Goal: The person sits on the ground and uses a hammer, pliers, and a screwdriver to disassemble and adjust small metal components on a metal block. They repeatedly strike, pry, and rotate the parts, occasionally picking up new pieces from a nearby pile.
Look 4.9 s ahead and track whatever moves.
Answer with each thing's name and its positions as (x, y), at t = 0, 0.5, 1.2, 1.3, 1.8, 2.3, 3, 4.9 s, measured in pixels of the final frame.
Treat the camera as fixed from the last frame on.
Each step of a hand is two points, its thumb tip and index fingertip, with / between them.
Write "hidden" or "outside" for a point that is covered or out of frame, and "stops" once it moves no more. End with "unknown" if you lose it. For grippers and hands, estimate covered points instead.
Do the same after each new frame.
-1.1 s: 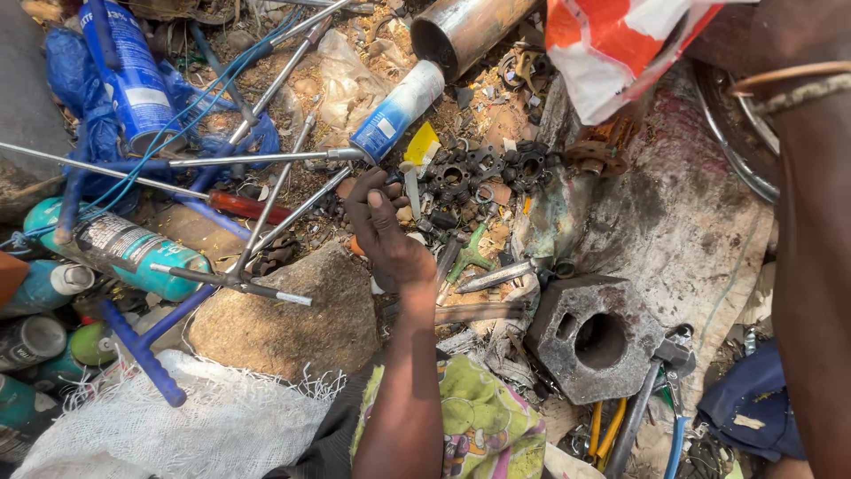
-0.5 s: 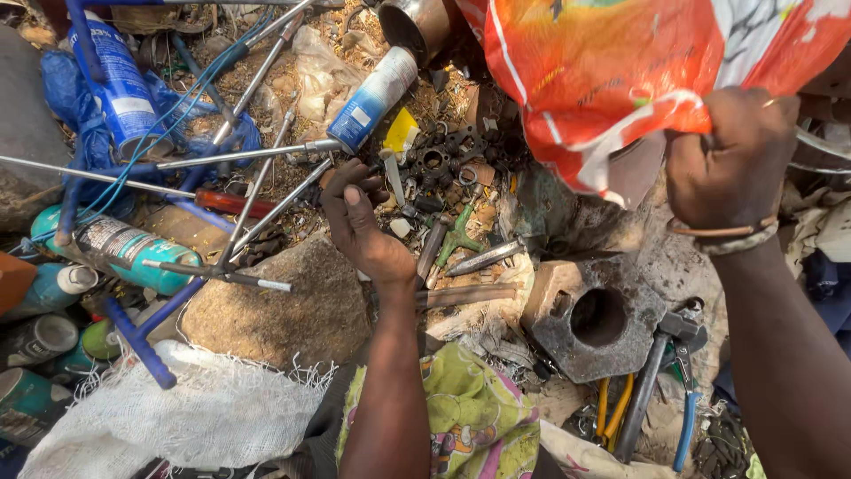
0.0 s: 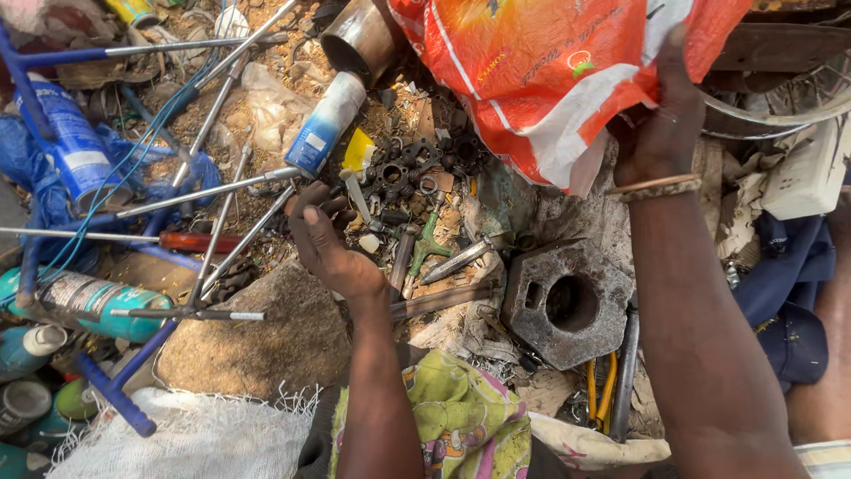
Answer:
orange and white rice sack: (552, 73) (486, 53) (480, 43) (479, 42) (474, 34) (485, 60) (476, 85) (475, 169)
left hand: (307, 212)/(323, 189) (315, 204)/(334, 185) (311, 217)/(332, 188) (310, 213)/(331, 186) (318, 204)/(340, 181) (383, 194)/(408, 181) (429, 194)/(433, 198) (540, 330)/(544, 321)
right hand: (680, 45)/(654, 36) outside/(527, 2) unknown

